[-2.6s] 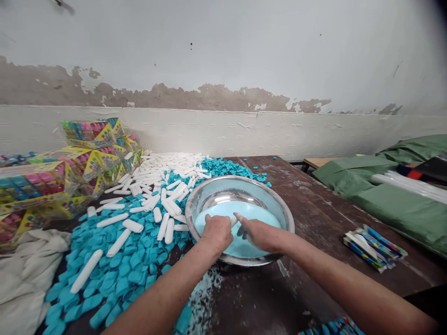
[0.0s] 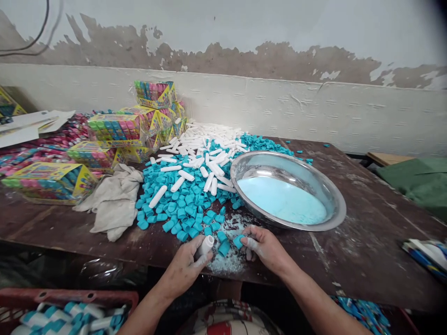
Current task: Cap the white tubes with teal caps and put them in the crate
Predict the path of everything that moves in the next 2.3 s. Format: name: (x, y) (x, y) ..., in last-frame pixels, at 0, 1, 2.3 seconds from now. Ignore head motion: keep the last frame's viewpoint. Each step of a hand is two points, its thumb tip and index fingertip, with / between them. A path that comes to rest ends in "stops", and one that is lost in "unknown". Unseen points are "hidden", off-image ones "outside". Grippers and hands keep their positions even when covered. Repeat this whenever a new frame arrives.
white tube: (205, 247) (185, 240) (201, 248)
teal cap: (238, 241) hidden (213, 239)
left hand: (212, 251)/(207, 256) (193, 244)/(190, 249) (203, 260)/(200, 260)
right hand: (239, 238)/(243, 240) (224, 219)/(217, 218) (214, 238)/(216, 236)

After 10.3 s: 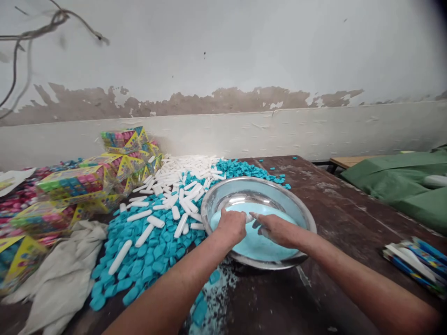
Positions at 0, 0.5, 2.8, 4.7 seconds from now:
white tube: (248, 219) (202, 240) (169, 293) hidden
left hand: (241, 224)/(244, 221) (199, 249)/(200, 248) (176, 293)/(172, 296) outside
right hand: (262, 227)/(249, 216) (204, 242)/(208, 252) (215, 273)/(209, 265) (219, 314)/(213, 313)

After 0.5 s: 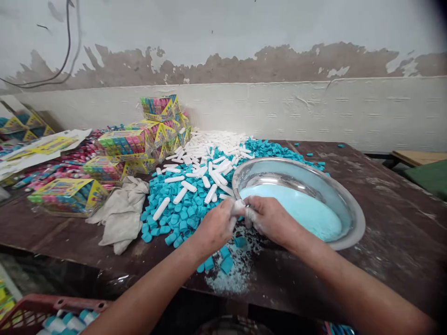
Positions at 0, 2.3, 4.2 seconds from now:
white tube: (239, 208) (201, 246) hidden
left hand: (235, 216)/(236, 215) (208, 247)/(204, 248) (154, 282)/(158, 269)
right hand: (242, 211)/(245, 220) (243, 240)/(236, 233) (250, 272)/(242, 270)

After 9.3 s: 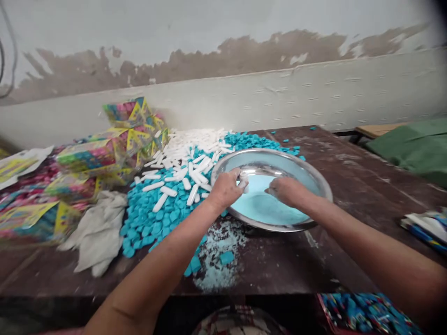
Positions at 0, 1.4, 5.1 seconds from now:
white tube: (242, 181) (219, 267) hidden
white tube: (160, 202) (160, 202) (186, 239)
left hand: (244, 182)/(244, 185) (227, 280)/(222, 271) (183, 242)/(182, 252)
right hand: (268, 193)/(267, 197) (233, 264)/(228, 263) (219, 266)/(201, 248)

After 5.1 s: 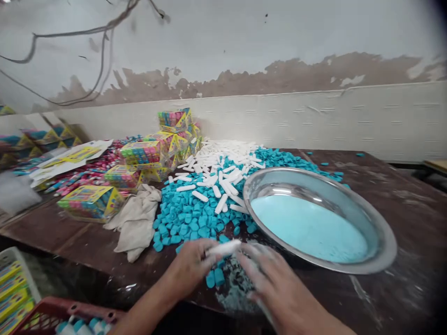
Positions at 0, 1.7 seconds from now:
right hand: (261, 290)/(244, 264) (294, 232)/(287, 236)

